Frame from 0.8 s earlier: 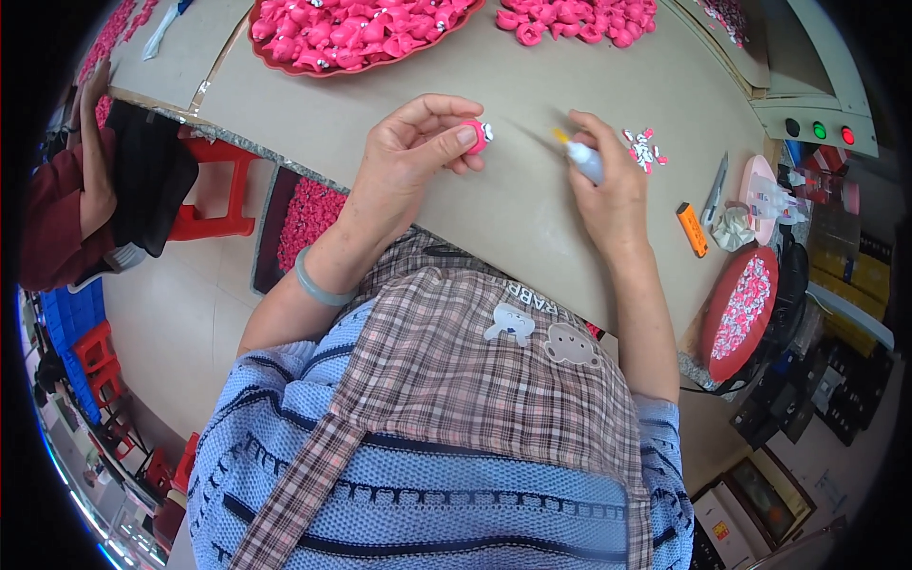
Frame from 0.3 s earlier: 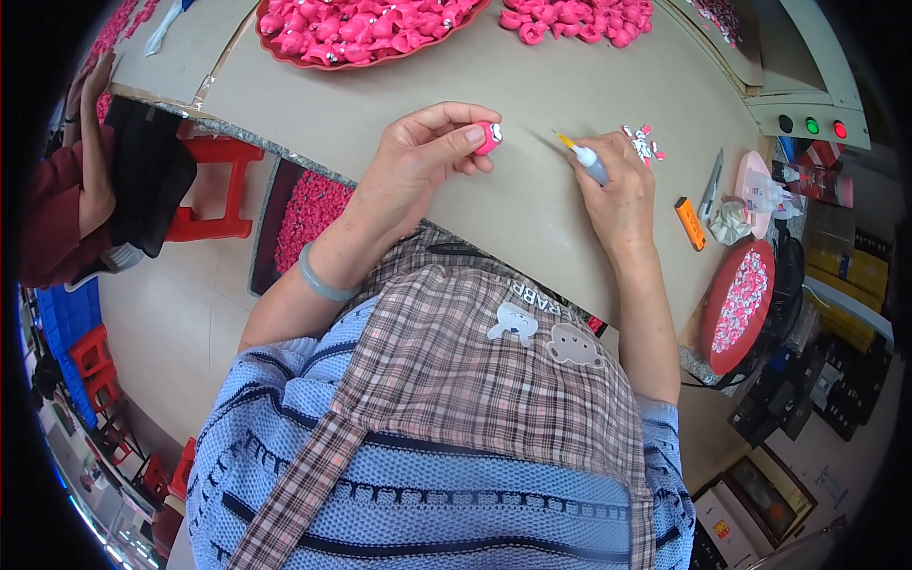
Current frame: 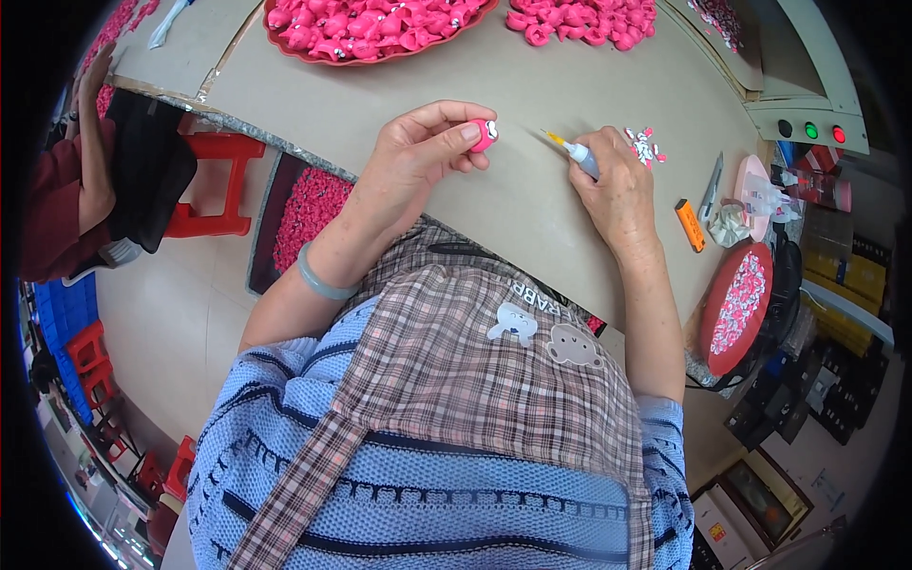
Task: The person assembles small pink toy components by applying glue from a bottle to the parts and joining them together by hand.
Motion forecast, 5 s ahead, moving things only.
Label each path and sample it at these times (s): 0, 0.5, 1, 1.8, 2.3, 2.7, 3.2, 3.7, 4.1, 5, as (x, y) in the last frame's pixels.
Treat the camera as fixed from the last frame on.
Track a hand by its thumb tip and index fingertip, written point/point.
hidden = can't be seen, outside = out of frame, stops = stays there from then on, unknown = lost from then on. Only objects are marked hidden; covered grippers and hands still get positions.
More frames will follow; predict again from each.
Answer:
glue bottle with yellow nozzle: (584, 158) (650, 332) (658, 303) (660, 316) (675, 301) (673, 280) (662, 235) (654, 233) (656, 231) (655, 205)
pink toy head with white eyes: (482, 135) (509, 159) (519, 171) (517, 173) (518, 169) hidden hidden hidden hidden hidden
plain pink toy head: (537, 34) (537, 34) (537, 34) (537, 34) (537, 34) (537, 34) (537, 34) hidden hidden (578, 158)
left hand: (473, 128)/(491, 118) (497, 147)/(527, 135) (504, 146)/(544, 154) (512, 141)/(528, 167) (517, 134)/(525, 160) (497, 93)/(500, 108) outside (529, 49)/(537, 39) (545, 75)/(544, 60) (565, 149)/(583, 134)
right hand: (579, 161)/(584, 152) (627, 337)/(631, 329) (630, 324)/(632, 315) (634, 329)/(634, 315) (650, 314)/(650, 304) (650, 292)/(649, 274) (640, 245)/(636, 225) (633, 245)/(628, 227) (634, 242)/(628, 224) (660, 208)/(659, 182)

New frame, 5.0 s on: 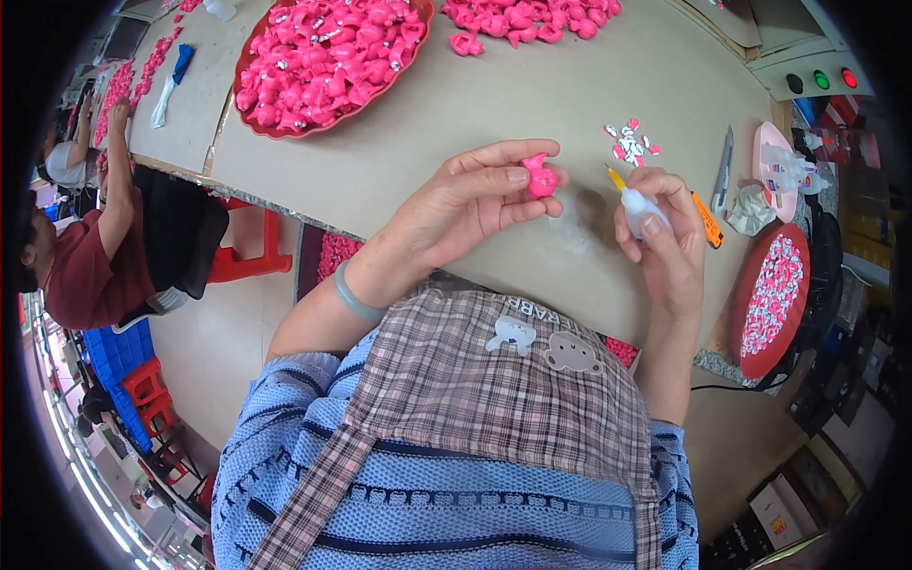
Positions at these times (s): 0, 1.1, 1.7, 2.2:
glue bottle with yellow nozzle: (641, 212) (658, 220) (649, 225) (646, 230)
plain pink toy head: (540, 178) (554, 210) stops
left hand: (524, 172)/(550, 148) (532, 198)/(559, 185) (534, 198)/(558, 189) (535, 200)/(551, 193)
right hand: (646, 215)/(644, 183) (684, 214)/(679, 177) (663, 223)/(672, 183) (657, 234)/(674, 187)

